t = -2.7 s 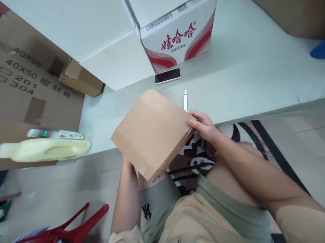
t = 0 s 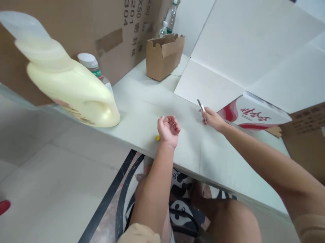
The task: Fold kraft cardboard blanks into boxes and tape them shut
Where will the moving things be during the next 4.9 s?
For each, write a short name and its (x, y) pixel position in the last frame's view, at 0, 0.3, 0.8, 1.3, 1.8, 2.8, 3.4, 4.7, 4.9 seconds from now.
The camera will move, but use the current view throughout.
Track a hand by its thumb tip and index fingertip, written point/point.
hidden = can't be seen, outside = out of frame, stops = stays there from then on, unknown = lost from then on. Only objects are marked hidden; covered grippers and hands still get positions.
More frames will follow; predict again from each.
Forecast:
kraft cardboard box: (164, 57) (164, 57) (174, 78) (186, 102) (234, 154) (222, 153) (223, 131) (232, 141) (228, 139)
white utility knife: (202, 108) (172, 69) (196, 85) (235, 111) (302, 183) outside outside outside outside
left hand: (163, 116)/(172, 119) (155, 116)/(162, 117) (161, 113)/(167, 115) (156, 114)/(160, 115) (224, 139)/(229, 128) (226, 137)/(226, 134) (214, 132)/(216, 142) (220, 149)/(217, 155) (219, 147)/(218, 150)
right hand: (201, 113)/(199, 113) (169, 82)/(170, 80) unknown

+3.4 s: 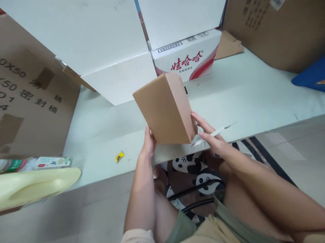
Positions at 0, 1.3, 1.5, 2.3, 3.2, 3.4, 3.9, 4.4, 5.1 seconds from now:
kraft cardboard box: (166, 109) (178, 111) (175, 112) (176, 114) (175, 114) (175, 115) (175, 114) (174, 114) (169, 123)
white utility knife: (214, 134) (220, 130) (215, 132) (214, 135) (212, 135) (212, 135) (207, 134) (206, 135) (226, 119)
left hand: (148, 123)/(164, 126) (168, 131)/(172, 136) (166, 129)/(170, 131) (124, 131)/(151, 121) (135, 139)/(148, 144) (142, 138)/(149, 142) (182, 165)/(178, 146) (160, 144)/(162, 150) (172, 142)/(173, 129)
right hand: (199, 133)/(191, 115) (199, 127)/(193, 115) (196, 130)/(189, 118) (196, 131)/(189, 125) (194, 132)/(186, 126) (193, 132)/(186, 126) (193, 131)/(185, 126) (193, 131)/(184, 127) (206, 118)/(204, 119)

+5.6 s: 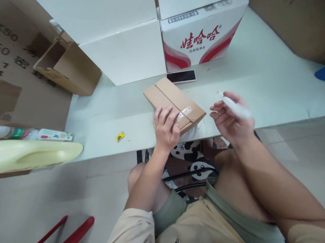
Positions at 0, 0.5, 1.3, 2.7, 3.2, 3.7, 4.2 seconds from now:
kraft cardboard box: (174, 105) (174, 105) (178, 105) (173, 99) (174, 96) (173, 120) (158, 101)
white utility knife: (235, 108) (209, 137) (218, 141) (214, 98) stops
left hand: (176, 124)/(179, 113) (175, 126)/(179, 112) (177, 126)/(180, 113) (162, 125)/(153, 115) (154, 118)/(146, 116) unknown
right hand: (224, 106)/(222, 97) (193, 131)/(189, 125) (201, 126)/(195, 126) (187, 116)/(188, 105) (203, 102)/(201, 109) (217, 106)/(209, 110) (209, 99)/(198, 98)

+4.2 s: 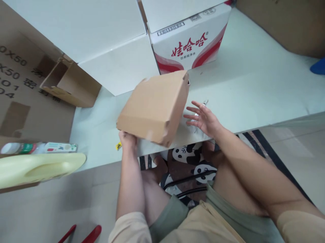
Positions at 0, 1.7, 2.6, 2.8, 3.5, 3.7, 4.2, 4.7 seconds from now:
kraft cardboard box: (154, 108) (204, 78) (235, 31) (235, 31) (235, 31) (235, 31) (235, 31) hidden
kraft cardboard box: (72, 84) (72, 84) (72, 84) (72, 84) (72, 84) (71, 105) (118, 110) (191, 118)
white utility knife: (204, 105) (204, 105) (195, 113) (187, 113) (73, 97) (39, 106) hidden hidden
left hand: (135, 123)/(133, 122) (124, 121)/(132, 120) (127, 121)/(133, 119) (122, 124)/(128, 122) (86, 138)/(93, 135) (84, 141)/(89, 138) (76, 150)/(83, 150) (134, 128)/(141, 113)
right hand: (200, 104)/(192, 103) (233, 105)/(222, 108) (191, 120)/(191, 119) (185, 118)/(188, 119) (89, 110)/(83, 107) (53, 116)/(48, 112) unknown

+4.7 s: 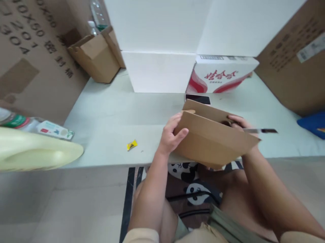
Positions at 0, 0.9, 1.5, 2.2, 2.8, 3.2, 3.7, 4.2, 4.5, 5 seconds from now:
kraft cardboard box: (216, 135) (221, 133) (206, 128) (202, 113) (211, 122) (209, 126) (212, 127) (213, 127) (214, 125) (213, 124)
white utility knife: hidden (298, 143) (276, 132) (272, 134) (284, 134) (272, 131) (251, 117) (263, 138) (261, 136) (251, 136)
left hand: (188, 130)/(189, 118) (198, 125)/(186, 112) (183, 117)/(183, 115) (189, 126)/(184, 130) (194, 130)/(187, 128) (204, 134)/(207, 123) (208, 133)/(210, 123) (214, 135)/(212, 128) stops

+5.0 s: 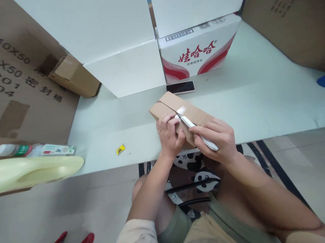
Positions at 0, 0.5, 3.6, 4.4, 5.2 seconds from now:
kraft cardboard box: (180, 118) (175, 121) (179, 115) hidden (225, 46)
white utility knife: (197, 132) (220, 109) hidden (208, 112) (204, 110)
left hand: (181, 129)/(180, 123) (166, 134)/(163, 127) (146, 131)/(147, 122) (142, 122)/(147, 121) (123, 129)/(129, 129)
right hand: (197, 135)/(190, 134) (210, 116)/(213, 105) (200, 114)/(196, 113) unknown

